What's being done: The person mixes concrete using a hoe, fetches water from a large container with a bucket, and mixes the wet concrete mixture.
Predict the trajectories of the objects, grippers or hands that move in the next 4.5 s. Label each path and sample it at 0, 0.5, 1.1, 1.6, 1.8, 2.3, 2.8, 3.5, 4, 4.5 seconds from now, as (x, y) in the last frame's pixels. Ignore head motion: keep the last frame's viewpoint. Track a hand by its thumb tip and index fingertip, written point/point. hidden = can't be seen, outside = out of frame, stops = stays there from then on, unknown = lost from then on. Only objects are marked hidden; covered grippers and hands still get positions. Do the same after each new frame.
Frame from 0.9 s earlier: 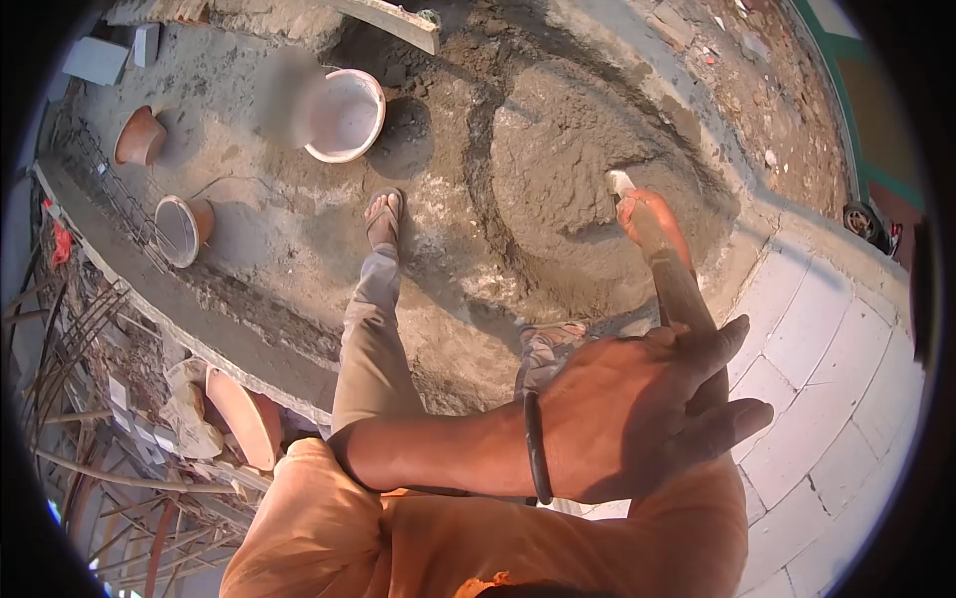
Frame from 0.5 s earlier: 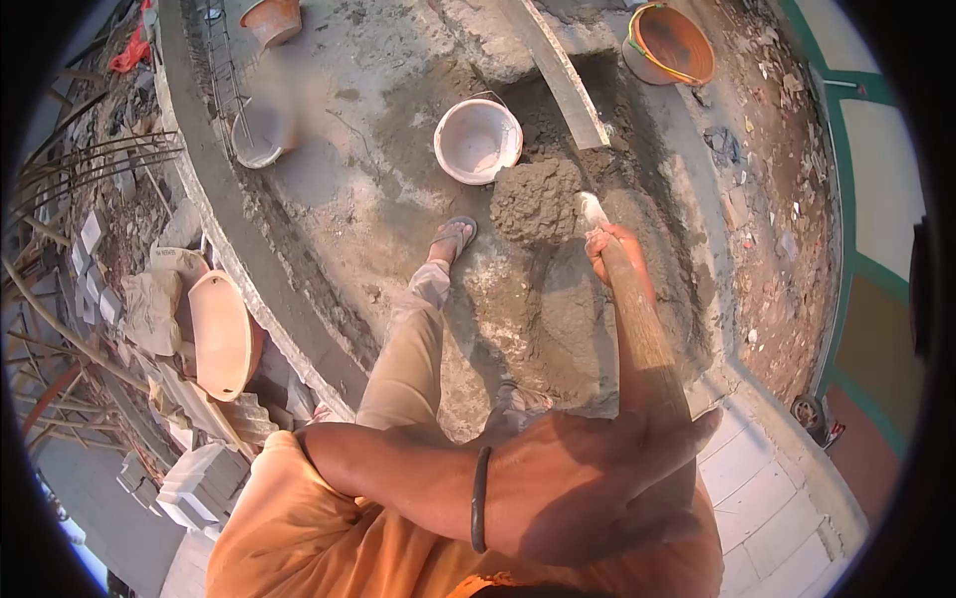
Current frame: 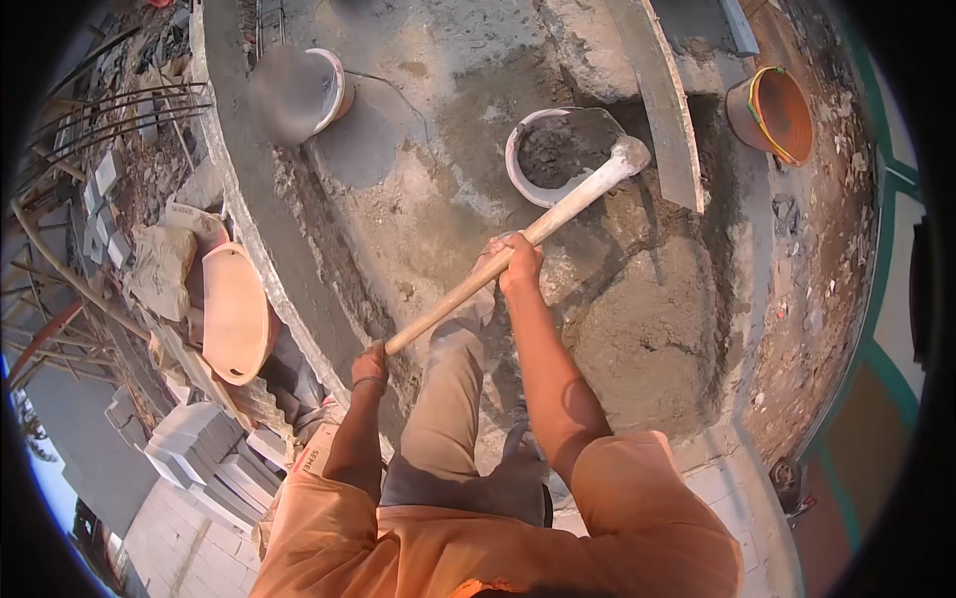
hoe with wooden handle: (541, 229) (612, 380) (663, 387) (692, 431) (710, 432) (636, 342) (569, 292) (664, 438) (674, 440) (711, 410)
left hand: (383, 361)/(381, 349) (422, 356)/(431, 341) (610, 443)/(605, 428) (702, 519)/(712, 477) (716, 545)/(737, 492) (486, 579)/(498, 514) (357, 336)/(360, 325) (627, 457)/(627, 441) (682, 517)/(683, 487) (696, 597)/(741, 541)
right hand: (507, 236)/(517, 233) (616, 378)/(611, 380) (680, 368)/(674, 367) (684, 389)/(681, 392) (699, 386)/(693, 388) (639, 277)/(637, 279) (544, 296)/(549, 292) (678, 423)/(674, 422) (668, 401)/(665, 399) (689, 355)/(683, 353)

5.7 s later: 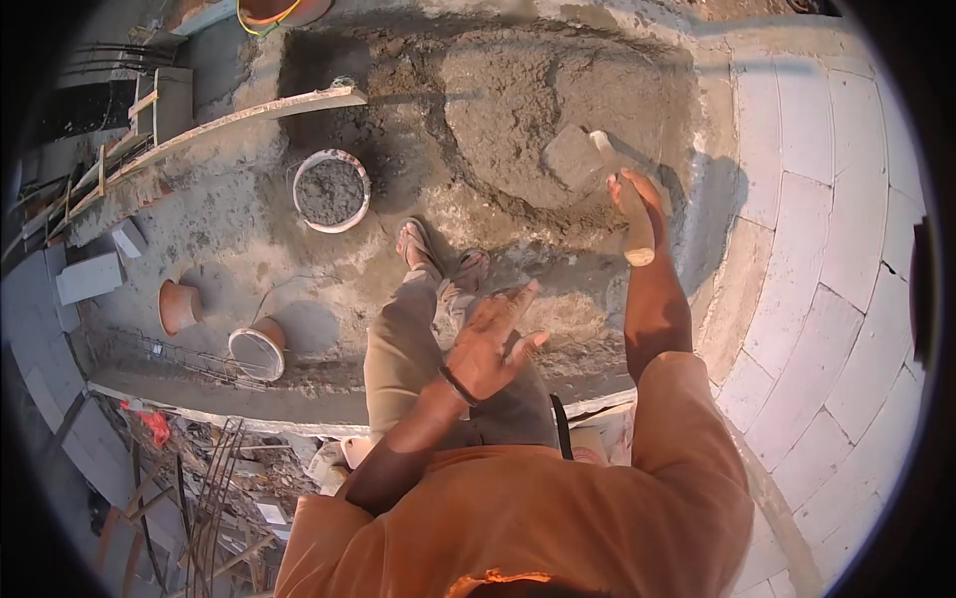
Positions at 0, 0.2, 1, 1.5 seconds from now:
hoe with wooden handle: (621, 187) (632, 163) (620, 144) (620, 144)
white-rimmed pink bucket: (332, 191) (332, 191) (334, 192) (243, 268)
left hand: (541, 342)/(531, 285) (465, 322)/(454, 288) (324, 213)/(331, 207) (210, 271)/(227, 280)
right hand: (625, 170)/(615, 172) (647, 153)/(634, 157) (453, 449)/(457, 448) (426, 327)/(436, 323)

